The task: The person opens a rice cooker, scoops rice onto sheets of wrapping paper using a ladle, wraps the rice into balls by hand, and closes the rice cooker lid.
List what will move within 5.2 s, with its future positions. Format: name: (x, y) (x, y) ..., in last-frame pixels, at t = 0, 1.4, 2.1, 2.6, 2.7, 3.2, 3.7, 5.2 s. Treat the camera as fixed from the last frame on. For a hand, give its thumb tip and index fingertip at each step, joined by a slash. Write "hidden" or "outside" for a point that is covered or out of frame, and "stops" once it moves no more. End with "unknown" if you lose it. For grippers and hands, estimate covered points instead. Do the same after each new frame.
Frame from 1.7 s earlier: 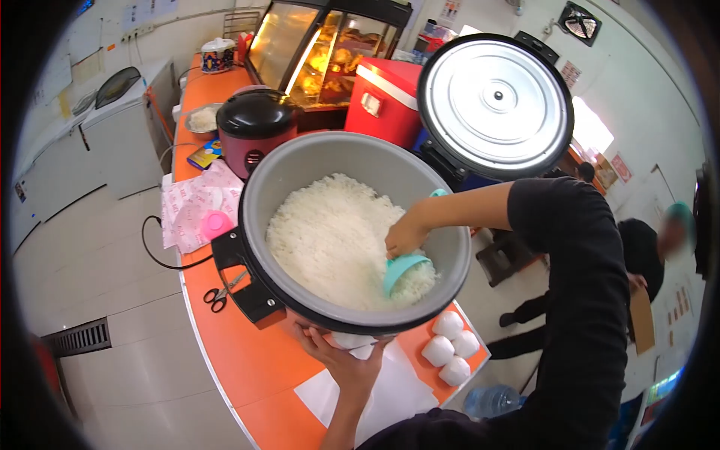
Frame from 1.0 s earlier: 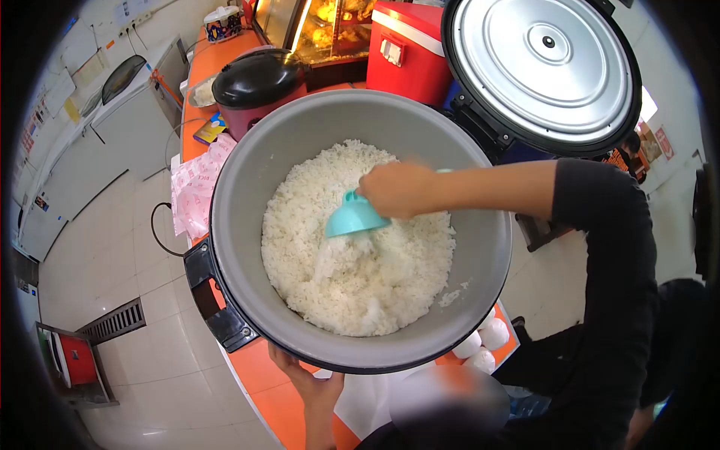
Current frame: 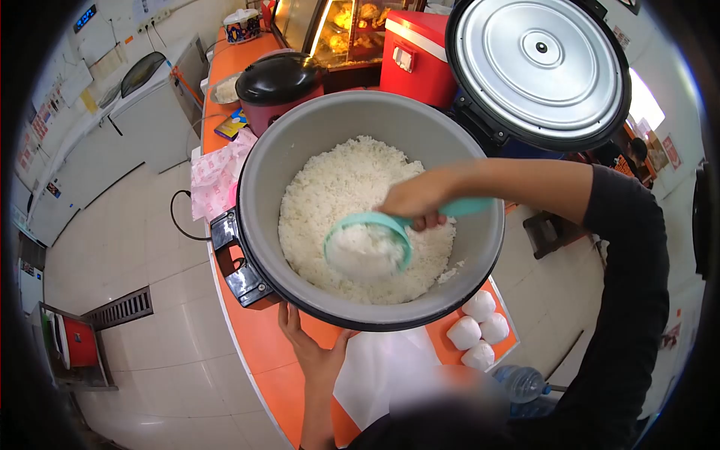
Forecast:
teal plastic rice ladle: (374, 241) (361, 265) (436, 183) (369, 223) (404, 208) (463, 329) (388, 349) (372, 232)
white wrapping paper with rice portion: (385, 369) (385, 369) (385, 369) (385, 369) (385, 369) (392, 380) (396, 381) (387, 384)
left hand: (352, 328)/(290, 302) (353, 328)/(292, 301) (394, 407)/(382, 395) (389, 433)/(366, 426) (392, 433)/(356, 426) (387, 414)/(369, 403) (362, 411)/(358, 420) (371, 434)/(377, 421)
right hand: (373, 211)/(405, 227) (366, 237)/(385, 262) (471, 192)/(481, 220) (410, 243)/(433, 238) (441, 237)/(466, 227) (489, 350)/(494, 363) (405, 354)/(409, 351) (420, 384)/(417, 377)

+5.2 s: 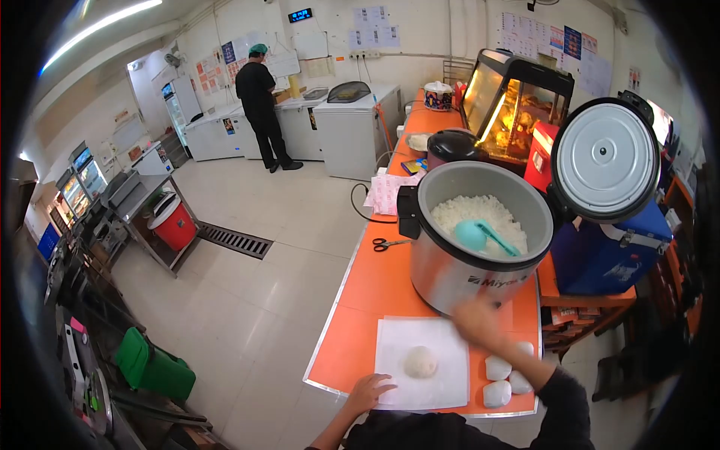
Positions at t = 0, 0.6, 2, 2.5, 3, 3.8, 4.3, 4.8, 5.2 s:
white wrapping paper with rice portion: (422, 362) (419, 362) (415, 377) (422, 374) (421, 370) (419, 370) (418, 370) (422, 378) (425, 379)
stack of white wrapping papers: (385, 335) (385, 335) (385, 335) (385, 335) (385, 335) (385, 335) (385, 335) (385, 335) (420, 347)
left hand: (377, 393)/(393, 382) (381, 385)/(388, 381) (373, 400)/(383, 397) (378, 377)/(378, 382) (381, 364)/(381, 370) (427, 402)/(417, 379) (440, 397)/(418, 373) (416, 400)/(405, 385) (382, 355)/(374, 345)
right hand: (455, 322)/(455, 318) (456, 396)/(450, 390) (441, 406)/(435, 398) (456, 386)/(451, 376) (455, 363)/(454, 368) (425, 355)/(417, 349) (418, 358)/(412, 354) (421, 389)/(415, 375) (408, 397)/(413, 375)

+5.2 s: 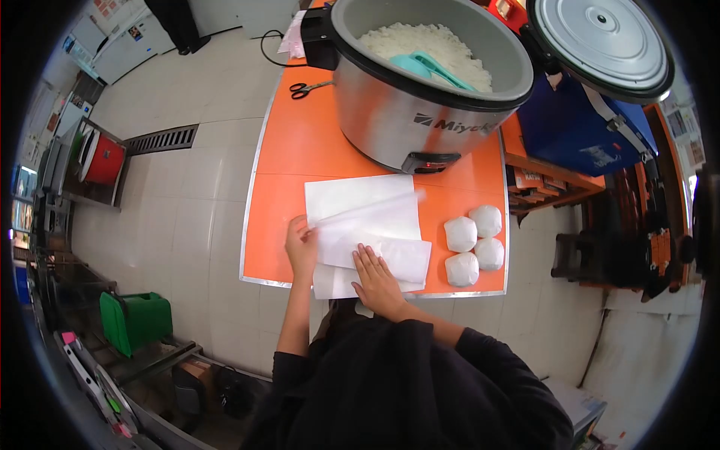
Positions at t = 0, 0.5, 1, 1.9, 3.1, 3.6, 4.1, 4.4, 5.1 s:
teal plastic rice ladle: (420, 66) (420, 66) (420, 66) (420, 66) (420, 66) (415, 65) (411, 20) (373, 46) (442, 79)
white wrapping paper with rice portion: (372, 255) (364, 282) (363, 250) (362, 249) (455, 197) stops
stack of white wrapping papers: (360, 214) (364, 190) stops
left hand: (313, 230)/(302, 219) (356, 275)/(343, 254) (339, 252)/(337, 248) (352, 271)/(343, 240) (359, 250)/(349, 225) (349, 234)/(341, 210) (308, 7)/(302, 1) (306, 13)/outside (304, 19)/(309, 1)
right hand: (355, 283)/(357, 254) (377, 283)/(383, 272) (390, 251)/(392, 250) (373, 264)/(381, 239) (459, 196)/(468, 187) (444, 67)/(435, 56) (412, 11)/(418, 13) (373, 25)/(387, 34) (441, 53)/(466, 74)

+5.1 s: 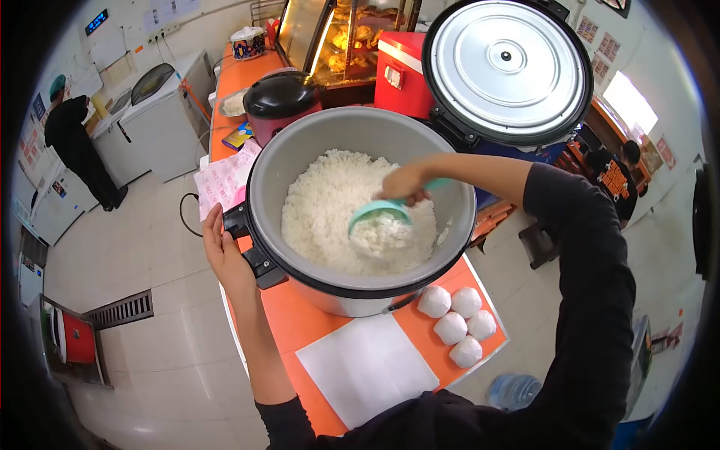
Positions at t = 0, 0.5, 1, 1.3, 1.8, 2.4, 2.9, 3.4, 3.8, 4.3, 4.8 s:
teal plastic rice ladle: (382, 226) (351, 213) (360, 258) (360, 253) (413, 203) (367, 343) (366, 365) (393, 195) (390, 222) stops
left hand: (226, 234)/(219, 205) (226, 233)/(224, 207) (225, 235)/(226, 211) (225, 235)/(226, 212) (280, 333)/(267, 317) (375, 402)/(336, 388) (368, 411)/(326, 373) (330, 378)/(300, 363) (324, 370)/(320, 370) (336, 390)/(329, 384) (351, 430)/(349, 426)
right hand: (372, 200)/(402, 208) (355, 200)/(358, 195) (362, 234)/(394, 253) (362, 230)/(383, 241) (434, 194)/(462, 208) (381, 347)/(391, 343) (379, 386)/(386, 370) (418, 212)/(424, 181) (416, 376)/(410, 375) (397, 420)/(385, 411) (377, 435)/(363, 424)

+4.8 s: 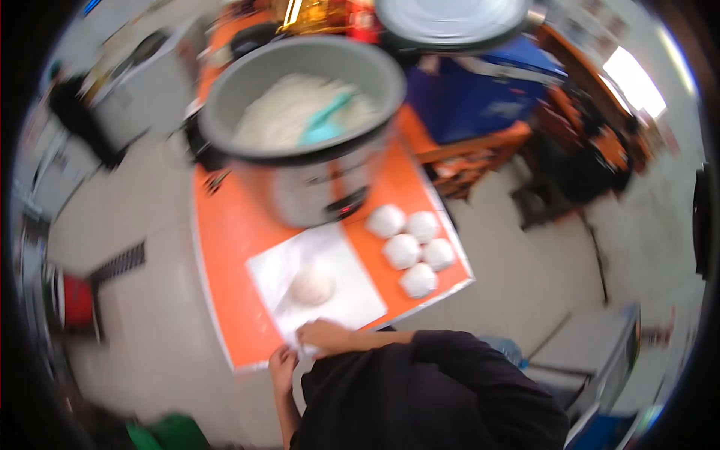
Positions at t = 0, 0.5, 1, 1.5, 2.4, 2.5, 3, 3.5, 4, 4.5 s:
white wrapping paper with rice portion: (313, 289) (317, 286) (316, 287) (318, 286) (318, 285) (318, 285) (318, 286) (328, 303) (323, 298) (322, 292)
left hand: (292, 351)/(292, 348) (292, 342)/(284, 335) (290, 349)/(282, 343) (282, 351)/(278, 349) (290, 352)/(288, 351) (294, 352)/(287, 349) (303, 314)/(290, 303) (291, 323)/(275, 311) (285, 322)/(289, 326) (328, 329)/(310, 314)
right hand: (316, 359)/(302, 344) (307, 343)/(301, 337) (307, 350)/(301, 343) (300, 353)/(297, 347) (299, 345)/(300, 346) (299, 340)/(298, 337) (344, 325)/(332, 315) (369, 338)/(353, 331) (365, 288)/(368, 291) (319, 272)/(315, 257)

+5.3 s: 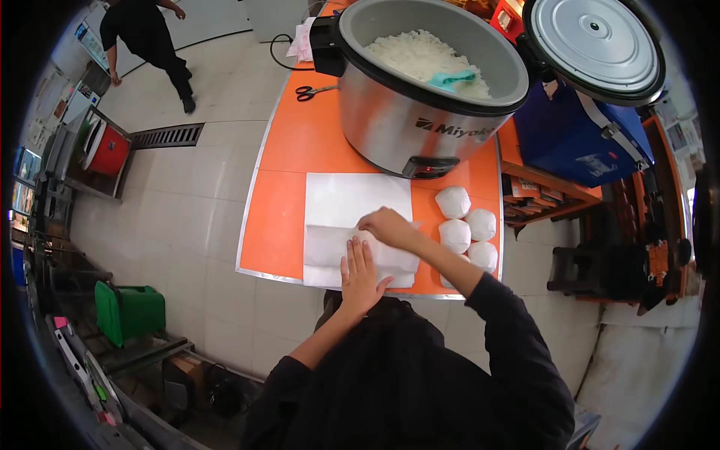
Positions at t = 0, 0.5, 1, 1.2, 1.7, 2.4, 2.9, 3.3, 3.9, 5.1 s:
teal plastic rice ladle: (449, 80) (449, 80) (449, 80) (449, 80) (449, 80) (449, 80) (449, 80) (449, 80) (438, 98) (442, 111)
white wrapping paper with rice portion: (360, 247) (361, 254) (361, 250) (361, 248) (365, 250) (379, 227) (409, 234) (480, 190) (479, 159) hidden
stack of white wrapping papers: (351, 205) (351, 205) (351, 205) (351, 205) (351, 205) (351, 205) (351, 205) (362, 225) (355, 211) (344, 130)
left hand: (390, 275)/(364, 244) (360, 279)/(345, 254) (336, 256)/(337, 251) (336, 251)/(334, 244) (343, 247)/(352, 230) (377, 254)/(357, 219) (416, 243)/(379, 193) (335, 237)/(308, 210) (309, 200)/(285, 180) (316, 32)/(320, 17)
right hand: (365, 232)/(362, 228) (360, 277)/(360, 250) (385, 265)/(387, 258) (388, 256)/(393, 254) (386, 248)/(383, 241) (379, 226)/(388, 215) (422, 240)/(434, 211) (480, 187)/(494, 184) (455, 83)/(448, 77) (440, 90)/(463, 103)

